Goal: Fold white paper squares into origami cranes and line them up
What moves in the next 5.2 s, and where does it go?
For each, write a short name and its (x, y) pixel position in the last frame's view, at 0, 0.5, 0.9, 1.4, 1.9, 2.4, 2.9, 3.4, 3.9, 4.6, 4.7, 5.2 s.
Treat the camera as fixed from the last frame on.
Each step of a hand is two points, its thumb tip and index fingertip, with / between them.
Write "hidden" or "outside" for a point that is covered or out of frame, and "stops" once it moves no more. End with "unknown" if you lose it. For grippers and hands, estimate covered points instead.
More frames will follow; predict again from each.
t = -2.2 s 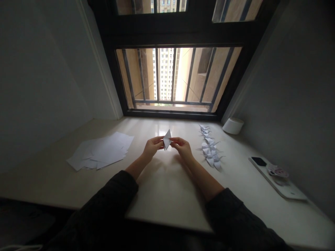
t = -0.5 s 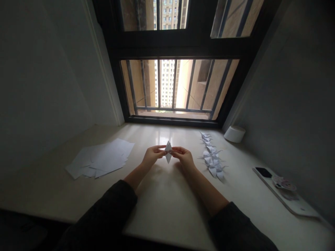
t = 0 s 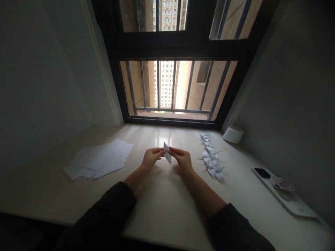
partly folded white paper crane: (167, 153) (166, 154) (166, 154) (166, 153) (165, 155) (164, 153) (161, 149) (167, 145) (166, 147) (167, 147) (167, 146) (168, 150)
left hand: (167, 151)/(166, 149) (166, 149)/(166, 151) (167, 150)/(167, 149) (165, 148)/(166, 149) (163, 147)/(165, 148) (163, 145)/(164, 147) (158, 138)/(158, 140) (166, 145)/(166, 148) (164, 147)/(163, 151) (166, 145)/(166, 150) (167, 147)/(165, 152) (168, 151)/(164, 155)
right hand: (169, 152)/(170, 147) (168, 153)/(168, 148) (169, 153)/(168, 151) (168, 152)/(166, 154) (166, 154)/(165, 158) (165, 153)/(166, 158) (161, 149)/(163, 156) (169, 144)/(166, 148) (167, 146)/(166, 148) (168, 145)/(166, 147) (169, 145)/(167, 146) (167, 147)/(167, 147)

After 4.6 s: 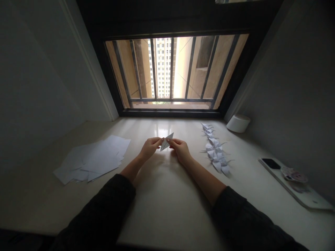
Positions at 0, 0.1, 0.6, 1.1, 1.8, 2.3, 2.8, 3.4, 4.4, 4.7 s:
left hand: (166, 141)/(165, 145) (167, 142)/(165, 147) (168, 146)/(164, 151) (166, 147)/(160, 152) (166, 146)/(160, 152) (166, 142)/(166, 147) (162, 140)/(162, 145) (164, 140)/(164, 137) (166, 142)/(165, 141) (166, 142)/(164, 140)
right hand: (168, 140)/(166, 141) (169, 140)/(166, 141) (167, 142)/(166, 142) (169, 139)/(167, 143) (170, 139)/(169, 146) (176, 135)/(174, 140) (175, 136)/(177, 131) (167, 144)/(167, 136) (169, 140)/(169, 140) (169, 139)/(169, 139)

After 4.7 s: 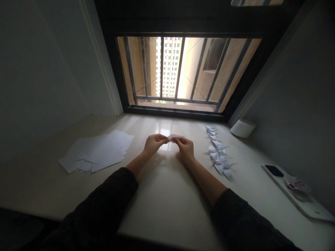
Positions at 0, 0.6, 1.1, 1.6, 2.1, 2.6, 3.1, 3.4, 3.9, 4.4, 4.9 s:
left hand: (170, 140)/(168, 138) (168, 138)/(168, 136) (167, 139)/(168, 136) (169, 138)/(169, 136) (169, 138)/(168, 134) (170, 138)/(168, 134) (169, 137)/(167, 131) (171, 140)/(167, 133) (169, 139)/(170, 140) stops
right hand: (174, 138)/(173, 138) (172, 140)/(172, 136) (173, 139)/(173, 136) (174, 138)/(175, 136) (174, 138)/(175, 135) (174, 137)/(175, 135) (175, 138)/(179, 140) (175, 138)/(181, 142) (175, 138)/(181, 141) (173, 139)/(178, 140) (175, 138)/(181, 140)

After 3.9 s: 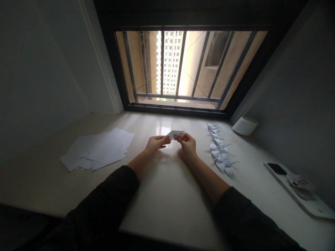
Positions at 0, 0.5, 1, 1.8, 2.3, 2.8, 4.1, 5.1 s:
partly folded white paper crane: (174, 135) (174, 134) (174, 135) (168, 133) (169, 133) (170, 134) (168, 132) (167, 132)
left hand: (170, 137)/(170, 138) (172, 137)/(171, 140) (171, 138)/(170, 140) (170, 135)/(167, 135) (171, 136)/(168, 129) (170, 136)/(170, 135) (169, 135)/(167, 133) (168, 134)/(167, 133)
right hand: (176, 136)/(182, 139) (174, 137)/(179, 138) (176, 136)/(182, 138) (170, 140)/(172, 136) stops

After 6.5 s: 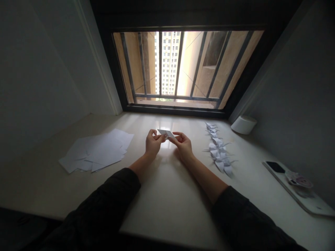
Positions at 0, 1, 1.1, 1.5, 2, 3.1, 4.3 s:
left hand: (167, 134)/(157, 135) (166, 135)/(162, 130) (166, 135)/(163, 131) (166, 135)/(162, 129) (167, 137)/(164, 130) (168, 136)/(166, 135) (168, 135)/(164, 133)

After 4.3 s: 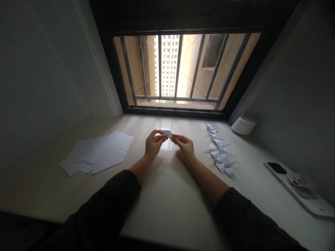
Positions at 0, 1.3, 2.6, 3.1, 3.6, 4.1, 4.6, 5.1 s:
right hand: (172, 139)/(173, 135) (169, 141)/(170, 133) (166, 143)/(167, 133) (165, 145)/(165, 137) (168, 143)/(169, 135) (171, 140)/(172, 137) stops

